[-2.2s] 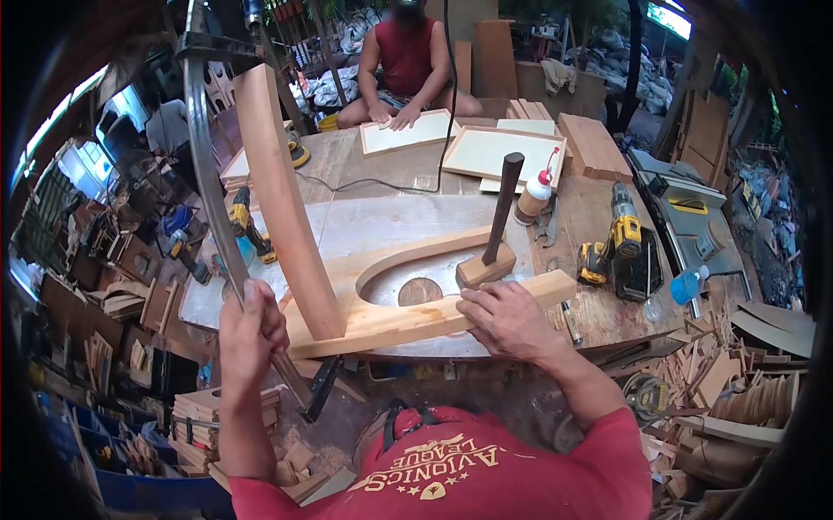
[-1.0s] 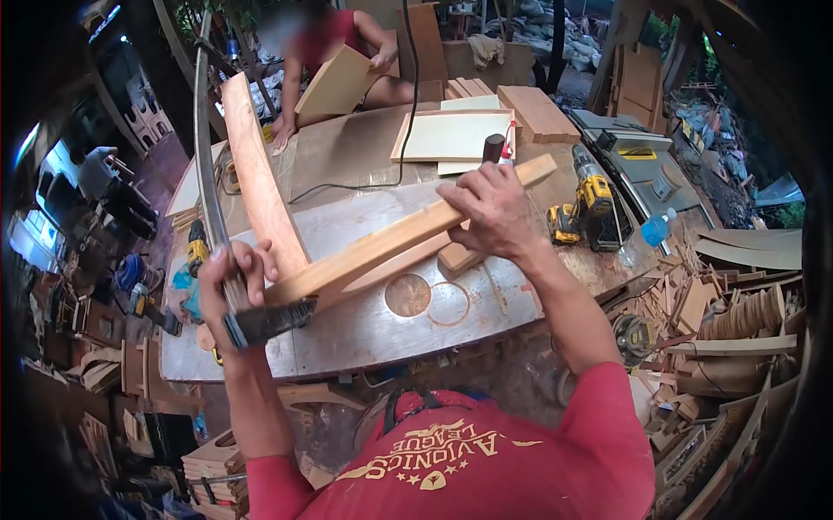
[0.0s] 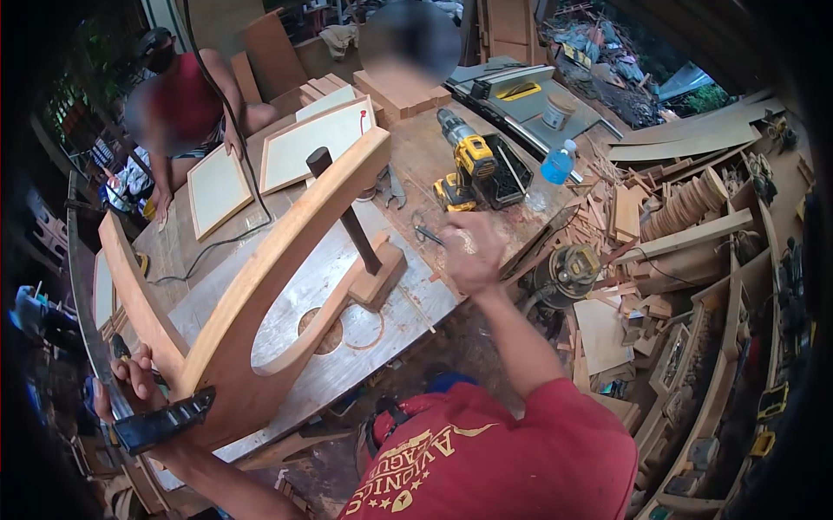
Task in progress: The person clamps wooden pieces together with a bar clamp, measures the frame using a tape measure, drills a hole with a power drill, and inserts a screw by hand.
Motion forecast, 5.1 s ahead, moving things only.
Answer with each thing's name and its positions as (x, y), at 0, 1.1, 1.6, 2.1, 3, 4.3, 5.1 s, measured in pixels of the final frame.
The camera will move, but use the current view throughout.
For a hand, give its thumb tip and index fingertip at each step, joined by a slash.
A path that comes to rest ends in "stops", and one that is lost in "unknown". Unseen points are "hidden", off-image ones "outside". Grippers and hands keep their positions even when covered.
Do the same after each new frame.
wooden frame with U-shaped cutout: (241, 305) (233, 376) (222, 407) (224, 410) (234, 405) (232, 404) (246, 380)
long metal bar clamp: (98, 357) (104, 377) stops
dark screw: hidden hidden (274, 434) (249, 426) (247, 390) (244, 386) hidden
left hand: (102, 376)/(122, 370) (111, 420)/(112, 353) (118, 424)/(118, 352) (125, 421)/(124, 351) (120, 421)/(126, 356) (122, 428)/(125, 359) (119, 425)/(131, 376)
right hand: (449, 229)/(452, 212) (532, 183)/(529, 172) (288, 450)/(297, 443) (261, 445)/(267, 435) (253, 400)/(263, 394) (247, 392)/(261, 388) (467, 240)/(470, 235)

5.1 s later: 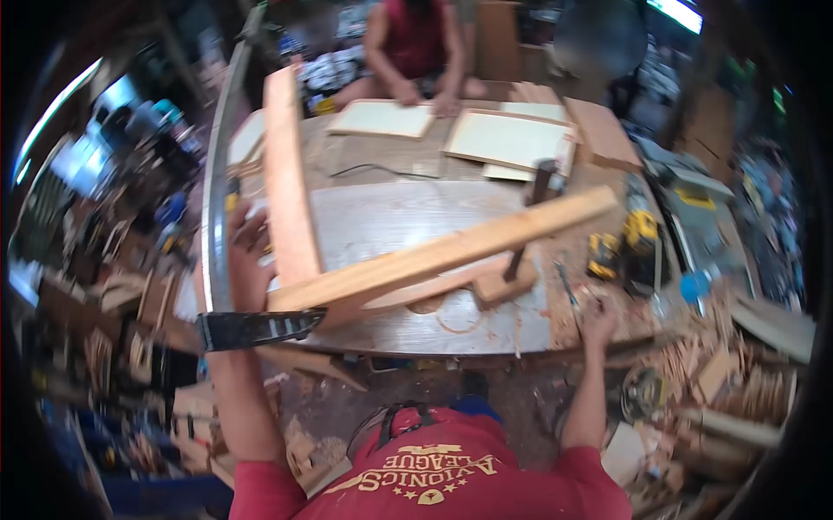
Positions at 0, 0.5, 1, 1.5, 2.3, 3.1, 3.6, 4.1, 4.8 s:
wooden frame with U-shaped cutout: (351, 279) (349, 268) (343, 256) (348, 273) (335, 269) (331, 280) (333, 283) (330, 292) (332, 292)
long metal bar clamp: (216, 188) (205, 208) (204, 201) (207, 201) (227, 176) (225, 185) (226, 190) (224, 199) (223, 201)
yellow and silver power drill: (634, 234) (634, 234) (634, 234) (637, 230) (581, 429) (416, 422) (411, 421) stops
left hand: (199, 230)/(245, 204) (262, 227)/(262, 216) (279, 215)/(267, 216) (297, 218)/(289, 219) (308, 224)/(310, 229) (308, 233)/(313, 230) (310, 238)/(314, 235) (310, 245)/(315, 243) (312, 244)/(318, 242)
right hand: (592, 300)/(597, 298) (591, 271)/(597, 266) (586, 250)/(594, 244) (517, 183)/(523, 174) (539, 388)/(553, 370) (405, 424)/(410, 407) (403, 430)/(407, 412) (403, 435)/(400, 415) (397, 434)/(394, 417)

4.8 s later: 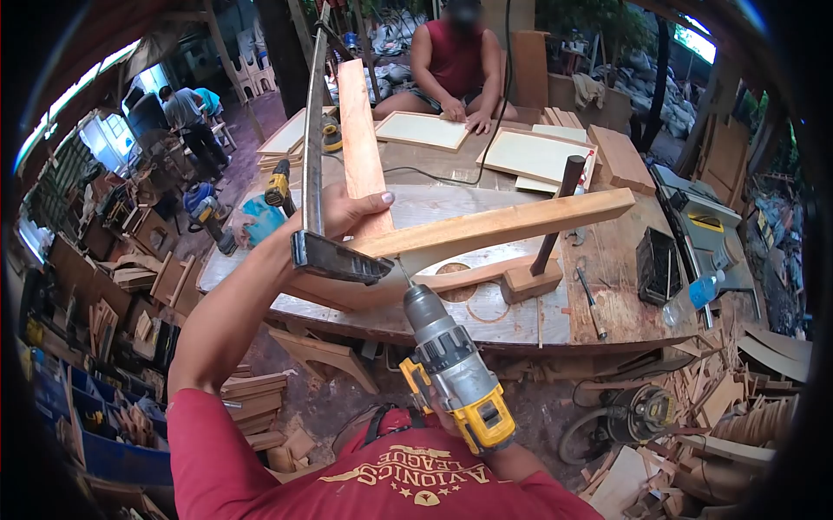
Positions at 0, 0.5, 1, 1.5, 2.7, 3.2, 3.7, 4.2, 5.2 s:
wooden frame with U-shaped cutout: (397, 244) (400, 241) (397, 244) (398, 245) (396, 241) (407, 239) (415, 224) (415, 225) (411, 234)
long metal bar clamp: (312, 149) (312, 150) (309, 159) (312, 163) (312, 159) (307, 144) (315, 117) (319, 111) (305, 131)
yellow and silver power drill: (453, 370) (444, 365) (439, 368) (438, 364) (434, 349) (440, 363) (584, 406) (658, 250) (646, 228)
left hand: (390, 196)/(388, 201) (392, 197)/(386, 203) (392, 199)/(388, 205) (393, 199)/(388, 205) (392, 193)/(389, 199) (384, 186)/(383, 195) (373, 175)/(375, 187) (373, 177)/(369, 185) (376, 184)/(365, 192)
right hand: (431, 401)/(431, 382) (424, 391)/(432, 372) (421, 387)/(421, 378) (421, 380)/(423, 374) (409, 392)/(424, 358) (422, 395)/(440, 364) (561, 406)/(570, 396) (636, 258)/(646, 255) (614, 281)/(620, 272)

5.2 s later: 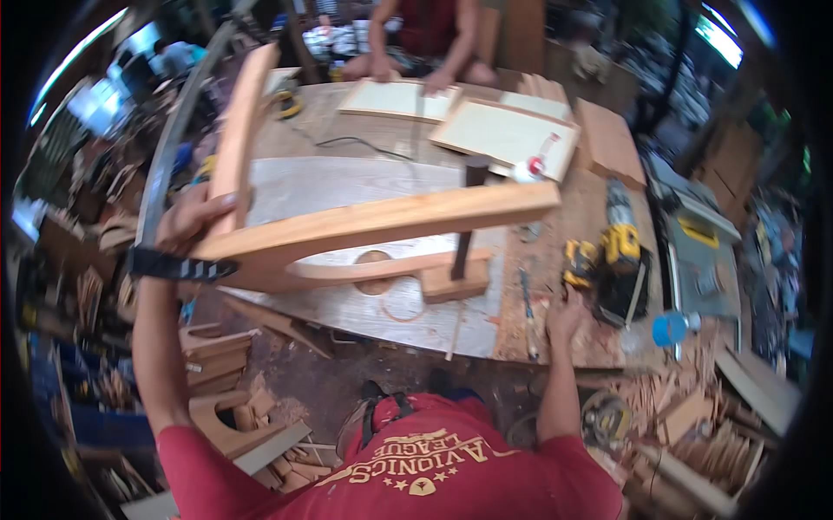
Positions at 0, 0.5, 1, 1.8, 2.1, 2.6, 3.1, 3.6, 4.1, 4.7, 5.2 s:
wooden frame with U-shaped cutout: (280, 244) (269, 245) (258, 246) (241, 248) (248, 247) (247, 249) (249, 248) (245, 253) stops
long metal bar clamp: (165, 156) (172, 169) (186, 161) (188, 163) (191, 159) (187, 162) (190, 165) (188, 168) (187, 172) (189, 175) (193, 166)
dark screw: hidden hidden (230, 297) (205, 286) (209, 284) (203, 286) (208, 287) (207, 287) (209, 296) (209, 289) hidden
left hand: (231, 199)/(238, 199) (236, 202)/(245, 200) (238, 202)/(247, 200) (225, 203)/(239, 203) (229, 206)/(243, 201) (224, 208)/(239, 205) (227, 209)/(242, 202) (224, 212)/(239, 206) (220, 214)/(235, 211) (216, 222)/(229, 206) (222, 215)/(233, 207)
right hand: (562, 293)/(573, 284) (562, 301)/(567, 297) (265, 307)/(265, 305) (237, 290)/(239, 296) (235, 286)/(241, 289) (226, 288)/(234, 280) (229, 290)/(240, 288) (226, 286)/(241, 292) (229, 294)/(241, 294) (234, 288)/(245, 299) (251, 313)/(256, 311)

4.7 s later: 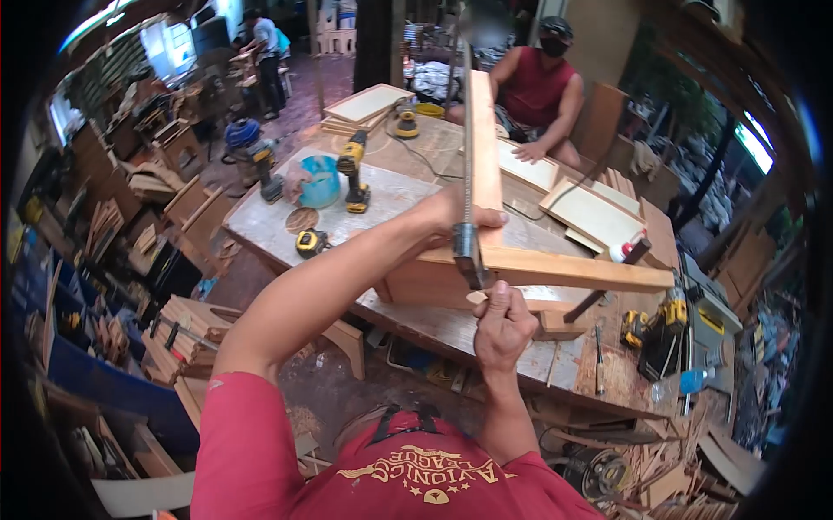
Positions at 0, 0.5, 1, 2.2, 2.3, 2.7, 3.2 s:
wooden frame with U-shaped cutout: (508, 263) (503, 257) (499, 252) (469, 239) (480, 231) (559, 257) (550, 261)
long metal bar clamp: (467, 162) (468, 156) (468, 159) (479, 171) (466, 165) (503, 139) (501, 153)
dark worn impact driver: (264, 172) (264, 172) (264, 172) (233, 171) (219, 190) (320, 375) (525, 382)
left hand: (511, 221)/(493, 210) (508, 217)/(494, 212) (504, 212)/(490, 213) (223, 173)/(212, 154) (207, 194)/(196, 171) (299, 378)/(295, 340) (498, 393)/(518, 358)
right hand: (502, 284)/(488, 297) (493, 311)/(483, 311) (525, 234)/(526, 220) (528, 234)/(526, 222) (528, 234)/(526, 221) (521, 247)/(529, 230) (517, 279)/(521, 254)

